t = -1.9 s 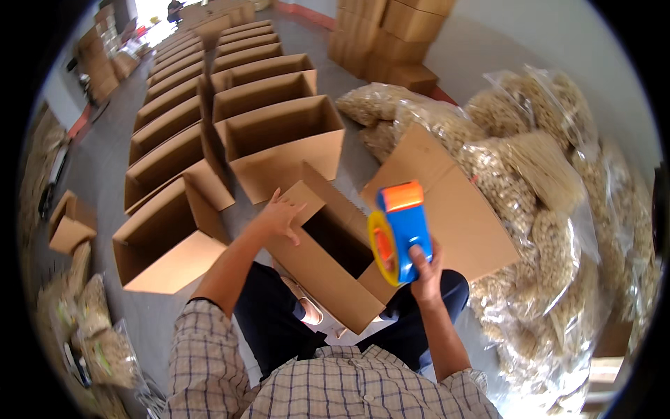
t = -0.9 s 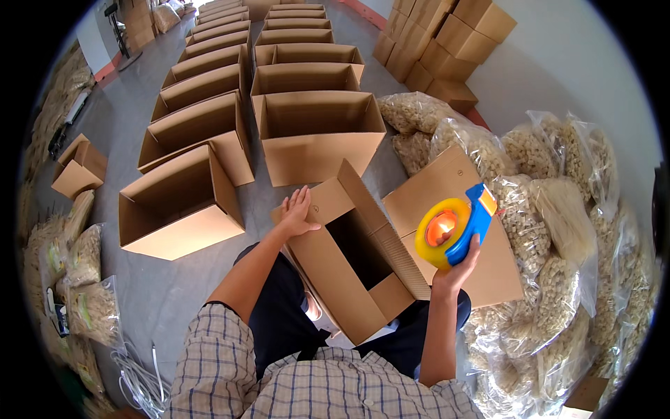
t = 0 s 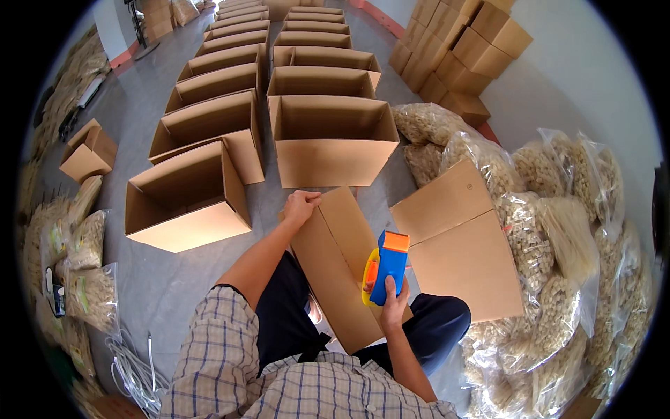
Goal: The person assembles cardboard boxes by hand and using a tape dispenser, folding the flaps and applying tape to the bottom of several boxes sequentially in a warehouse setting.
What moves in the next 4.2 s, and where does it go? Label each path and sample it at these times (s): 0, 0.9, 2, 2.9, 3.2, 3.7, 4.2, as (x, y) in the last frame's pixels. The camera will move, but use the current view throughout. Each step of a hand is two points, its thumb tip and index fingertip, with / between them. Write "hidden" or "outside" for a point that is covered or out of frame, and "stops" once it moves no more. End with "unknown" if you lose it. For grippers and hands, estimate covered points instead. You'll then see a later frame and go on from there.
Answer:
blue and orange tape dispenser: (386, 269) (345, 243) (348, 242) (365, 252) (351, 233) (349, 239) (347, 240)
left hand: (319, 199)/(317, 194) (320, 192)/(316, 192) (321, 233)/(331, 209) unknown
right hand: (389, 276)/(386, 272) (355, 252)/(353, 242) (365, 245)/(358, 241) (403, 245)/(378, 246) (375, 234)/(366, 240) (370, 239)/(364, 240) (369, 240)/(361, 250)

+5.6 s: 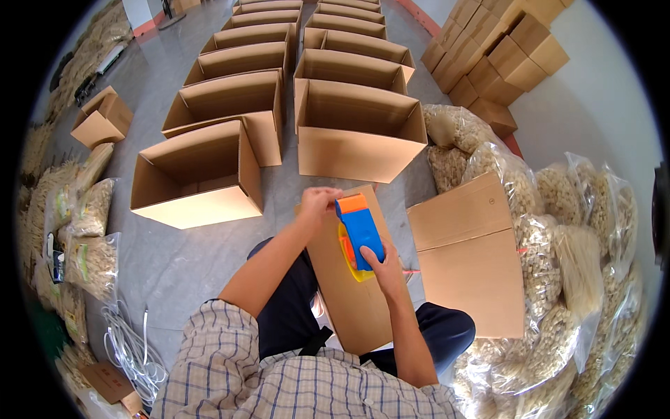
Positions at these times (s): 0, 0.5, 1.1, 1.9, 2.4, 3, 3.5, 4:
blue and orange tape dispenser: (357, 235) (360, 248) (358, 249) (384, 316) (385, 324) (413, 366) (346, 297) (406, 328)
brown cardboard box: (354, 272) (349, 265) (350, 268) (356, 268) (354, 251) (349, 229) (353, 228) (357, 226)
left hand: (338, 194)/(340, 192) (317, 173)/(316, 174) (309, 211)/(308, 210) (334, 193)/(326, 204) (343, 231)/(341, 200) (343, 241)/(336, 195) unknown
right hand: (364, 250)/(365, 241) (364, 260)/(368, 255) (362, 263)/(366, 260) (392, 327)/(390, 319) (388, 334)/(391, 329) (409, 365)/(417, 367) (340, 294)/(349, 305) (433, 330)/(416, 328)

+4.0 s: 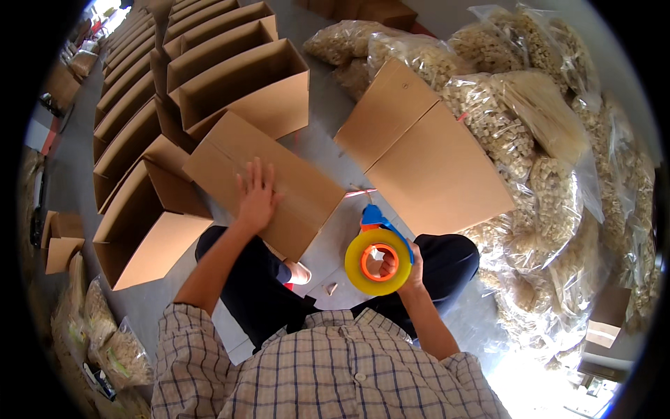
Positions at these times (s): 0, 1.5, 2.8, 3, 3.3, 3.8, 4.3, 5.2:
blue and orange tape dispenser: (379, 252) (379, 223) (431, 192) (422, 200) (423, 203) (423, 202) (444, 213) (428, 222)
brown cardboard box: (264, 183) (286, 204) (266, 148) (259, 139) (241, 94) (234, 72) stops
left hand: (285, 199)/(272, 168) (210, 172)/(207, 175) (259, 157)/(273, 166) (252, 142)/(258, 143) (223, 96)/(229, 95) (393, 125)/(406, 106) (436, 138)/(452, 122) (421, 141)/(437, 131)
right hand: (409, 241)/(390, 247) (381, 211)/(379, 215) (446, 213)/(443, 190) (448, 215)/(433, 198) (447, 214)/(427, 201) (456, 217)/(433, 201) (475, 230)/(456, 214) (457, 238)/(436, 214)

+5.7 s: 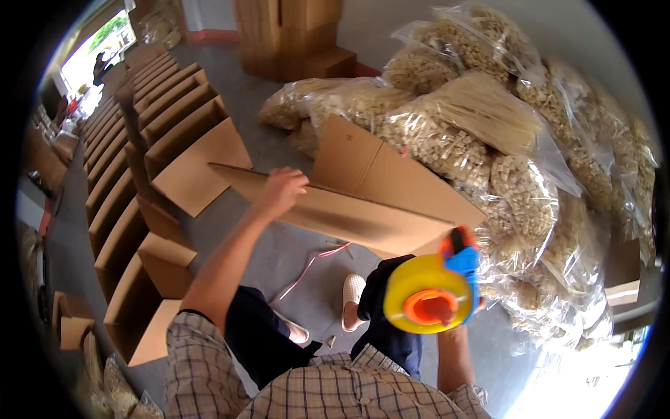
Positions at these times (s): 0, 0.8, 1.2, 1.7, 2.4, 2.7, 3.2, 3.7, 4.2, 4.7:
blue and orange tape dispenser: (434, 285) (303, 285) (296, 312) (326, 281) (351, 298) (303, 284) (314, 240) (282, 267) (246, 270) (251, 272)
brown cardboard box: (335, 213) (254, 287) (249, 292) (259, 277) (287, 267) (280, 274) (286, 283) (289, 283) (292, 284) (282, 288)
left hand: (303, 191)/(300, 188) (195, 253)/(186, 240) (180, 240)/(178, 237) (192, 255)/(187, 238) (229, 276)/(224, 248) (231, 318)/(233, 278) (247, 276)/(211, 240) (224, 253)/(222, 245) (227, 252)/(224, 246) (224, 251)/(230, 259)
right hand: (475, 281)/(443, 258) (301, 310)/(316, 281) (297, 343)/(311, 305) (318, 304)/(344, 284) (351, 330)/(355, 304) (305, 306)/(312, 285) (329, 235)/(321, 228) (289, 268)/(293, 266) (253, 273)/(254, 263) (256, 275)/(257, 264)

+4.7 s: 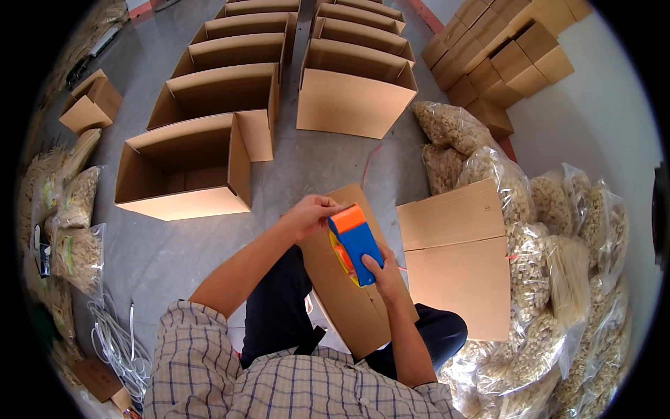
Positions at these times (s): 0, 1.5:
blue and orange tape dispenser: (355, 245) (384, 307)
left hand: (340, 202)/(337, 212) (325, 185)/(310, 195)
right hand: (363, 256)/(362, 242) (392, 319)/(390, 311)

